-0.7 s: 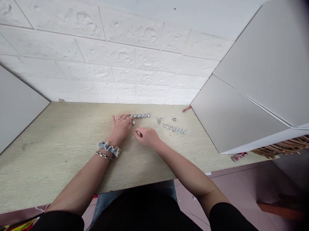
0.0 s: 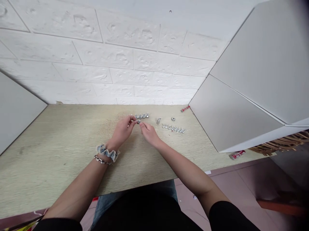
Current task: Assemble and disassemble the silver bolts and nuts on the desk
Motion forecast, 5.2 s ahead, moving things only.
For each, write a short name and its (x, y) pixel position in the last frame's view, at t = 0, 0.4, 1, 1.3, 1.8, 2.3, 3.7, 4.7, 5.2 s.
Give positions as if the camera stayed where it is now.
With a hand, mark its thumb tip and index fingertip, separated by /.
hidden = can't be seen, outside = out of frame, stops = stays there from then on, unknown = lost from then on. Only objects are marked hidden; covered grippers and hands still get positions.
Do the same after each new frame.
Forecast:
left hand: (136, 122)/(136, 121) (138, 123)/(139, 123) (141, 125)/(142, 123) (140, 125)/(140, 129) (140, 122)/(140, 129) (141, 124)/(141, 124) (137, 121)/(137, 122) (138, 124)/(139, 124) (140, 128)/(142, 121)
right hand: (140, 123)/(142, 130) (142, 119)/(140, 128) (141, 121)/(140, 127) (140, 122)/(139, 128) (142, 129)/(139, 124) (140, 124)/(141, 123) (139, 125)/(136, 123) (139, 123)/(137, 124) (140, 128)/(138, 131)

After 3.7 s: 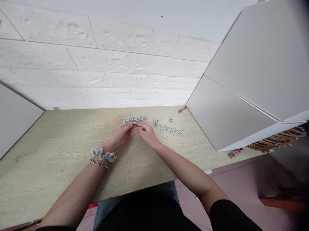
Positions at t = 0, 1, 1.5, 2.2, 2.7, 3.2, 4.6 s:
left hand: (134, 123)/(135, 124) (136, 127)/(137, 127) (137, 130)/(140, 123) (138, 129)/(133, 132) (138, 127)/(137, 132) (130, 122)/(129, 129) (132, 123)/(131, 128)
right hand: (136, 128)/(133, 126) (137, 125)/(135, 127) (138, 131)/(136, 134) (137, 131)/(138, 136) (136, 133)/(131, 126) (132, 138)/(130, 135) (130, 141)/(127, 131)

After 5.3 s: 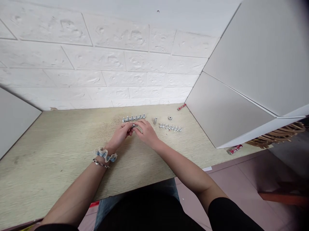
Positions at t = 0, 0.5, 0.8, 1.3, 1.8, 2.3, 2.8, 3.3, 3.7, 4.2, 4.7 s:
silver bolt: (133, 126) (134, 126) (132, 126) (134, 125) (134, 127) (132, 126) (134, 126) (140, 129) (136, 126) (137, 127) (133, 127)
small silver nut: (134, 125) (135, 126) (135, 126) (135, 127) (135, 127) (134, 126) (136, 126) (141, 130) (138, 126) stops
left hand: (133, 123)/(132, 130) (136, 123)/(133, 132) (133, 123)/(131, 131) (135, 124)/(131, 133) (134, 123)/(131, 133) (132, 123)/(129, 131) (133, 123)/(130, 132) (139, 128)/(133, 136) (135, 125)/(130, 133) (137, 127)/(131, 134) (134, 123)/(132, 129)
right hand: (134, 128)/(131, 124) (135, 129)/(132, 129) (132, 133)/(129, 126) (132, 133)/(132, 121) (136, 128)/(134, 128) (139, 125)/(144, 134) (136, 124)/(135, 124) (146, 115)/(141, 128) (143, 118)/(142, 133) (136, 123)/(140, 132) (134, 129)/(135, 125)

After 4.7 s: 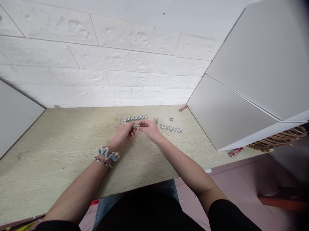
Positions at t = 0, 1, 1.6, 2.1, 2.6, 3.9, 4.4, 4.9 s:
silver bolt: (136, 127) (134, 127) (138, 128) (135, 126) (132, 125) (142, 129) (138, 131) (135, 129)
small silver nut: (139, 126) (138, 126) (141, 128) (138, 126) (153, 129) hidden hidden (153, 129)
large silver nut: (134, 128) (132, 127) hidden hidden (130, 126) (143, 129) (138, 131) (149, 118)
left hand: (136, 123)/(134, 129) (135, 124)/(132, 128) (137, 124)/(135, 134) (134, 123)/(132, 130) (133, 121)/(127, 127) (139, 128)/(141, 128) (137, 127)/(142, 128) (136, 127)/(139, 126)
right hand: (137, 128)/(138, 125) (137, 129)/(140, 130) (142, 119)/(143, 132) (136, 124)/(138, 128) (155, 130)/(153, 132) (140, 132)/(139, 130) (138, 133)/(136, 131) (148, 120)/(146, 115)

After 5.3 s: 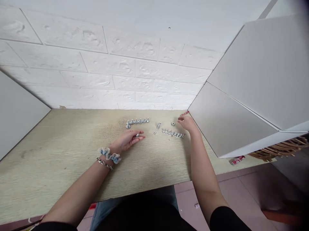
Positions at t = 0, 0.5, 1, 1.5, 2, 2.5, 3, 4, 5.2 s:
silver bolt: (137, 135) (137, 135) (137, 132) (144, 133) (146, 134) (189, 134) (186, 135) stops
large silver nut: (179, 120) (173, 122) stops
silver bolt with nuts: (128, 126) (128, 126) (128, 126) (128, 126) (128, 126) (128, 126) (128, 126) (128, 127) (144, 131)
left hand: (140, 131)/(143, 131) (140, 133)/(142, 131) (137, 130)/(140, 128) (142, 132)/(146, 134) (146, 134)/(148, 137) (150, 141)/(150, 141) (149, 139)/(150, 139) (130, 126)/(130, 127) (145, 132)/(145, 130)
right hand: (179, 120)/(177, 119) (174, 124)/(172, 123) (173, 124)/(172, 121) (149, 130)/(149, 131) (148, 134)/(147, 135) (191, 135)/(190, 135) (186, 138)/(186, 138) (139, 134)/(138, 135) (145, 126)/(141, 135)

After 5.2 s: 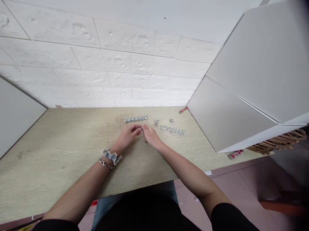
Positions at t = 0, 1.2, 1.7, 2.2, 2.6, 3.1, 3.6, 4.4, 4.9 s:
left hand: (143, 130)/(144, 128) (140, 125)/(141, 129) (138, 124)/(140, 128) (141, 130)/(144, 124) (141, 130)/(144, 128) (141, 127)/(136, 132) (139, 126)/(135, 133) (136, 124)/(133, 132) (139, 126)/(136, 133)
right hand: (143, 124)/(140, 133) (139, 129)/(139, 125) (141, 126)/(139, 126) (139, 126)/(140, 126) (139, 130)/(140, 127) (140, 130)/(138, 128) (135, 137)/(133, 126) (142, 131)/(144, 139) (135, 137)/(136, 127)

